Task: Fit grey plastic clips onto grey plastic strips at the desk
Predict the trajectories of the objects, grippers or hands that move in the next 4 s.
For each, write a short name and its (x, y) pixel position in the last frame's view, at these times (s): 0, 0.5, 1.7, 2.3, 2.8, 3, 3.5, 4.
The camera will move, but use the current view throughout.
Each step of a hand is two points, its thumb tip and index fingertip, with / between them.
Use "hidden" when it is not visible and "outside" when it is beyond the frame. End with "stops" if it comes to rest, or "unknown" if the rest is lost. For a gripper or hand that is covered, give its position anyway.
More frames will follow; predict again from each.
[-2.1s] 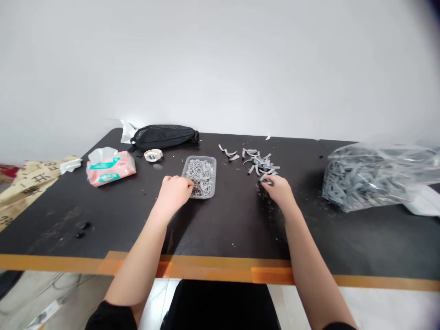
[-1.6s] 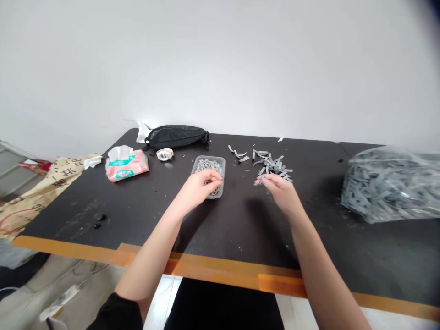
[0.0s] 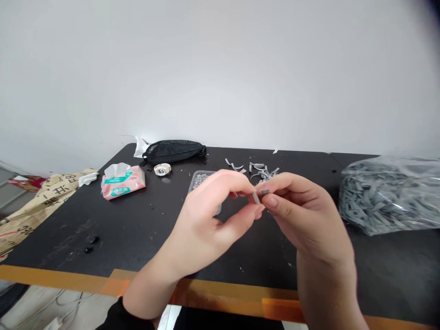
grey plastic strip: (265, 192) (259, 210) (255, 205) (251, 205) (248, 205) stops
small grey plastic clip: (256, 198) (254, 210) (255, 205) stops
left hand: (260, 206)/(259, 203) (248, 215)/(256, 212) (252, 209)/(255, 206) (251, 209)/(253, 205) (251, 212)/(254, 207) (253, 211)/(254, 210) (254, 212)/(254, 209) (249, 210)/(256, 209)
right hand: (262, 199)/(265, 193) (256, 210)/(261, 211) (254, 208)/(258, 203) (257, 208)/(254, 203) (254, 206)/(258, 202) (256, 206)/(257, 204) (262, 211)/(262, 202) (256, 206)/(257, 202)

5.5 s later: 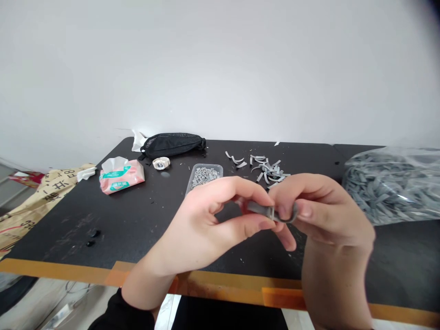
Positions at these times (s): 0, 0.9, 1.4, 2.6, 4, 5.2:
grey plastic strip: (276, 215) (263, 208) (259, 207) (254, 205) (249, 201) (275, 203)
small grey plastic clip: (272, 213) (271, 210) (269, 208) (262, 203) (258, 206) (268, 214)
left hand: (270, 218)/(272, 211) (273, 217)/(273, 209) (274, 215)/(269, 208) (256, 206)/(259, 206) (264, 212)/(257, 209) (258, 218)/(266, 216)
right hand: (291, 206)/(284, 215) (273, 208)/(276, 210) (270, 204)/(279, 209) (260, 197)/(264, 206) (263, 201)/(252, 204) (268, 208)/(267, 195)

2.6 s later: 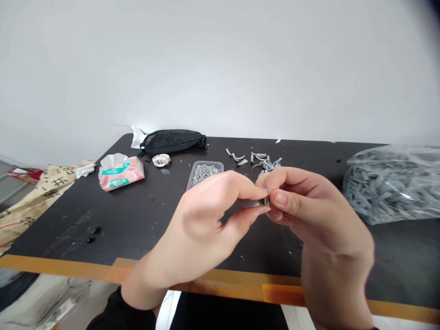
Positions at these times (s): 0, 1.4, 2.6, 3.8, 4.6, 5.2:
grey plastic strip: (258, 203) (252, 199) (280, 201) (270, 206) (269, 194) (272, 203)
small grey plastic clip: (266, 201) (262, 203) (272, 212) (261, 207) (265, 194) (270, 204)
left hand: (260, 203)/(264, 204) (267, 209)/(260, 206) (262, 216)/(270, 214) (260, 210)/(274, 213) (256, 198)/(263, 198) (252, 204)/(265, 207)
right hand: (264, 194)/(269, 203) (266, 198)/(255, 202) (273, 206)/(272, 192) (273, 203)/(291, 210) (265, 198)/(267, 199) (269, 200)/(272, 199)

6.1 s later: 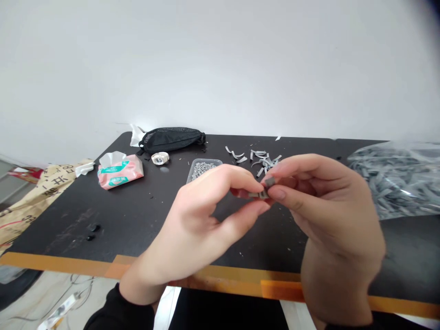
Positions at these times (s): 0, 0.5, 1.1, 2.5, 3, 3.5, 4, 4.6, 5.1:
grey plastic strip: (265, 187) (256, 191) (264, 188) (266, 192) (267, 192) (269, 188) (263, 192) (263, 199) (274, 194)
small grey plastic clip: (263, 194) (261, 191) (263, 192) (265, 193) (266, 193) (266, 192) (266, 192) (267, 200) (273, 197)
left hand: (261, 203)/(263, 197) (251, 197)/(261, 191) (250, 195)/(264, 193) (248, 201)/(268, 192) (250, 200)/(273, 192) (252, 206)/(283, 204) (253, 197)/(271, 188) (259, 204)/(270, 203) (254, 194)/(270, 200)
right hand: (264, 193)/(276, 175) (267, 189)/(270, 196) (261, 189)/(271, 197) (270, 202)/(271, 207) (269, 201)/(271, 205) (270, 200)/(270, 204) (265, 200)/(266, 194) (269, 201)/(275, 195) (277, 195)/(286, 188)

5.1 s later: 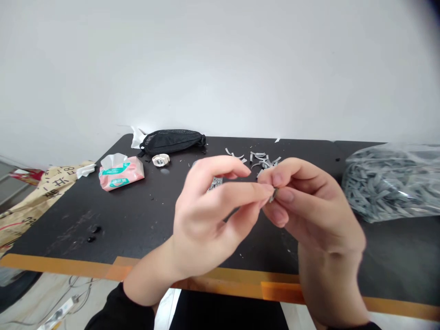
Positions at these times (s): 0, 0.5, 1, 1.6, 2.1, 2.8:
grey plastic strip: (273, 194) (265, 181) (260, 182) (254, 174) (256, 177) (252, 187)
small grey plastic clip: (272, 197) (265, 182) (260, 182) (254, 174) (257, 176) (249, 169)
left hand: (254, 195)/(269, 200) (254, 182)/(270, 180) (258, 192)/(267, 200) (253, 186)/(267, 186) (251, 185)/(263, 184) (252, 165)/(246, 179)
right hand: (275, 195)/(284, 189) (264, 182)/(272, 172) (259, 185)/(270, 174) (248, 197)/(256, 176) (262, 183)/(268, 176) (259, 188)/(248, 194)

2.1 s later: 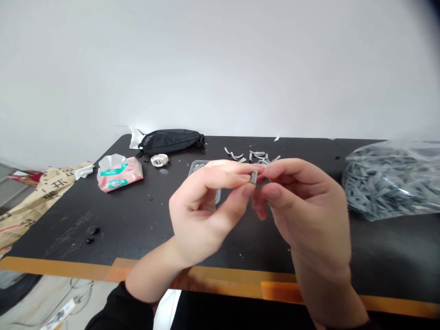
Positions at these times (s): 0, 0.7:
grey plastic strip: (253, 178) (249, 188)
small grey plastic clip: (254, 177) (246, 171)
left hand: (248, 187)/(260, 186) (248, 166)/(242, 181)
right hand: (259, 184)/(265, 177) (256, 189)/(245, 196)

